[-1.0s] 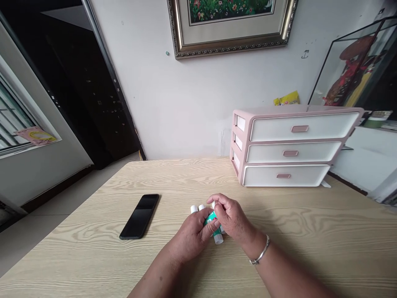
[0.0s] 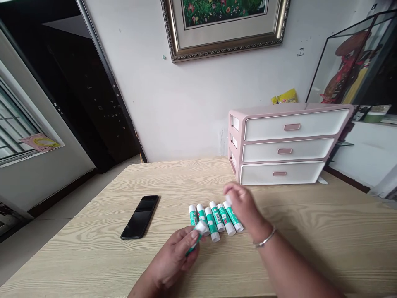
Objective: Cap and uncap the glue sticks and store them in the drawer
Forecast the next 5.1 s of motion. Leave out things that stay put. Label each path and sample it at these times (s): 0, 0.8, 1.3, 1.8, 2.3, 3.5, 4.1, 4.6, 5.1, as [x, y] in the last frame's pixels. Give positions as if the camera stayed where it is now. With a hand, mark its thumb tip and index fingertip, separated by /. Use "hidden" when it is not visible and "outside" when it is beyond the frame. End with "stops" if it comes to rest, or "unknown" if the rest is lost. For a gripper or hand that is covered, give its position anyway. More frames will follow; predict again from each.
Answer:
green and white glue stick: [196, 237] [164, 215] [161, 217] [158, 215] [154, 216] stops
green and white glue stick: [194, 217] [194, 217] [194, 217] [194, 217] [192, 215] [207, 221] [179, 222] [172, 213] [167, 214]
white glue stick cap: [228, 200] [237, 192] [238, 194] hidden hidden [242, 198] stops
white glue stick cap: hidden hidden hidden hidden hidden [208, 212] [224, 197] [234, 188] [235, 197]
left hand: [200, 228]/[202, 242] [163, 219]/[159, 212] [160, 219]/[156, 216] [164, 214]/[158, 212] [195, 215]/[189, 222] [213, 226]/[213, 238] [180, 222]/[179, 225] [170, 218]/[168, 214] [166, 217]/[163, 218]
right hand: [227, 191]/[221, 198] [240, 195]/[235, 190] [243, 198]/[238, 194] [239, 197]/[238, 194] [234, 189]/[235, 186] [208, 212]/[200, 216] [230, 186]/[229, 179] [231, 191]/[227, 185] [236, 199]/[228, 192]

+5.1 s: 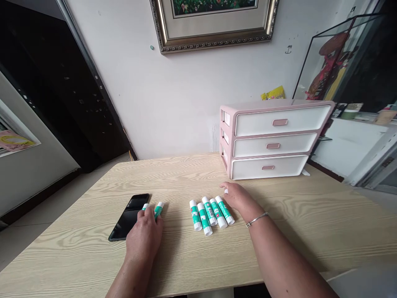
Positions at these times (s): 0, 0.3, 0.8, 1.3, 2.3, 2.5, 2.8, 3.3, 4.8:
green and white glue stick: [158, 212] [155, 212] [149, 216] stops
green and white glue stick: [195, 215] [195, 215] [195, 215] [191, 211] [197, 215] [198, 216] [193, 247] [166, 213] [153, 215]
white glue stick cap: hidden hidden hidden [194, 203] [200, 205] [200, 207] [229, 190] [225, 182] hidden
left hand: [157, 214]/[155, 216] [154, 214]/[152, 216] [179, 211]/[175, 216] [191, 213]/[188, 216] [207, 220]/[207, 229] [204, 219]/[205, 232] [193, 231]/[198, 247] [166, 216]/[165, 210] [201, 218]/[197, 219]
right hand: [228, 193]/[220, 187] [226, 193]/[221, 188] [221, 187]/[218, 183] [215, 188]/[212, 188] [204, 203]/[196, 206] [201, 207]/[194, 212] [226, 179]/[219, 183] [223, 184]/[220, 178] [220, 185]/[216, 184]

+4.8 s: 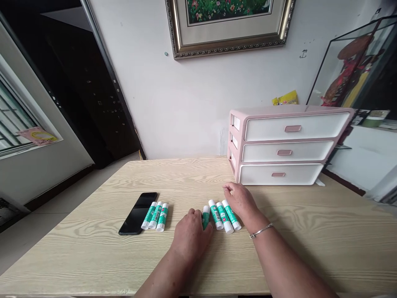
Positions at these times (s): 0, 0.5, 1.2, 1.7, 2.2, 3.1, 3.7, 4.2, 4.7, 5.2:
green and white glue stick: [205, 218] [202, 207] [208, 219] [208, 236] [198, 243] [173, 209] [173, 208] [170, 214] stops
green and white glue stick: [216, 214] [216, 214] [216, 214] [216, 214] [216, 214] [216, 214] [216, 214] [216, 214] [213, 211] [208, 206]
white glue stick cap: [206, 209] [208, 201] [210, 205] [218, 200] [227, 195] [238, 183] [244, 190] hidden hidden hidden
left hand: [206, 221]/[202, 222] [202, 213]/[202, 208] [216, 221]/[213, 233] [208, 225]/[215, 239] [198, 235]/[202, 252] [171, 215]/[170, 213] [176, 217]/[174, 220] [191, 222]/[191, 224] [217, 212]/[209, 213] [206, 213]/[206, 211]
right hand: [226, 189]/[222, 188] [213, 190]/[210, 197] [211, 206]/[203, 207] [206, 212]/[200, 218] [228, 187]/[221, 190] [234, 186]/[236, 179] [245, 195]/[240, 186] [245, 204]/[243, 196] [227, 192]/[223, 192] [215, 192]/[214, 195]

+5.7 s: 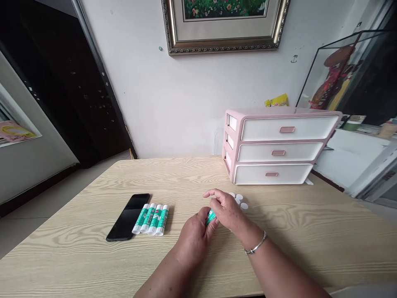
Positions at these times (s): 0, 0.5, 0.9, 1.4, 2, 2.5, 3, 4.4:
green and white glue stick: [211, 216] [193, 216] [178, 210] [174, 214] [177, 220] stops
green and white glue stick: [230, 220] [230, 220] [230, 220] [230, 220] [228, 210] [202, 220] [205, 219] [194, 217]
white glue stick cap: [214, 195] [220, 191] [224, 188] [227, 191] [228, 196] stops
left hand: [218, 218]/[216, 218] [193, 217]/[193, 222] [174, 218]/[175, 213] [175, 219]/[176, 217] [205, 224]/[209, 225] [204, 212]/[204, 212] [206, 217]/[204, 216] [190, 222]/[190, 212]
right hand: [211, 202]/[202, 198] [226, 180]/[224, 178] [221, 190]/[220, 185] [225, 191]/[223, 190] [222, 210]/[221, 205] [205, 222]/[193, 208] [206, 197]/[203, 200] [218, 200]/[214, 195]

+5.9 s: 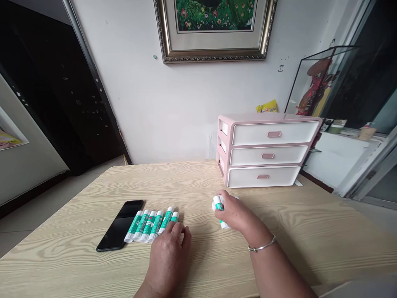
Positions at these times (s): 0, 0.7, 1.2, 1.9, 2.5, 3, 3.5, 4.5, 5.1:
green and white glue stick: [133, 226] [133, 226] [133, 226] [133, 226] [133, 226] [133, 223] [153, 215] [167, 217] [168, 215]
green and white glue stick: [141, 225] [141, 225] [141, 225] [141, 225] [141, 225] [143, 215] [160, 214] [166, 227] [164, 229]
green and white glue stick: [149, 226] [149, 226] [149, 226] [149, 226] [149, 226] [150, 216] [166, 218] [165, 238] [162, 241]
green and white glue stick: [156, 226] [156, 226] [156, 226] [156, 226] [156, 226] [157, 222] [172, 229] [183, 248] [183, 248]
green and white glue stick: [166, 220] [166, 220] [166, 220] [166, 220] [166, 220] [151, 234] [175, 223] [186, 221] [186, 221]
green and white glue stick: [174, 219] [171, 226] [171, 226] [171, 226] [171, 226] [172, 224] [185, 226] [194, 218] [194, 218]
green and white glue stick: [220, 210] [192, 231] [194, 237] [193, 230] [194, 223] [186, 225] [194, 227] [204, 216] [203, 214]
white glue stick cap: [217, 199] hidden hidden [222, 199] [226, 210] stops
left hand: [185, 228]/[187, 236] [198, 232]/[200, 229] [199, 239]/[200, 248] [192, 236]/[192, 224] [191, 232]/[192, 229] [157, 227]/[156, 215] [163, 237]/[173, 230] [151, 237]/[158, 223] [147, 252]/[151, 247]
right hand: [218, 212]/[215, 197] [192, 214]/[190, 217] [223, 188]/[219, 188] [224, 206]/[223, 201] [221, 215]/[230, 193] [187, 242]/[180, 218] [190, 244]/[177, 228] [207, 228]/[200, 214] [215, 246]/[208, 230]

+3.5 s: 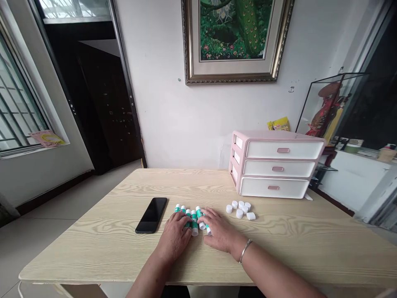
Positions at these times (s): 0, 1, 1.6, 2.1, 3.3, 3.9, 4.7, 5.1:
green and white glue stick: [177, 209] [188, 212] stops
green and white glue stick: [183, 209] [189, 219] [188, 220] [188, 220] hidden hidden hidden hidden
green and white glue stick: [187, 214] [188, 228] [186, 229] [187, 230] hidden hidden hidden hidden
green and white glue stick: [194, 222] [206, 233] stops
green and white glue stick: [202, 223] [210, 217] stops
green and white glue stick: [208, 228] [217, 219] stops
left hand: [187, 227]/[194, 223] [179, 225]/[183, 216] [177, 235]/[178, 233] [178, 243]/[177, 242] [182, 191]/[185, 226] [183, 188]/[185, 216] [177, 194]/[184, 223] [177, 191]/[186, 220]
right hand: [208, 237]/[197, 223] [222, 225]/[217, 213] [230, 240]/[224, 226] [229, 241]/[226, 236] [229, 186]/[229, 216] [229, 189]/[225, 214] [223, 191]/[224, 222] [232, 188]/[229, 214]

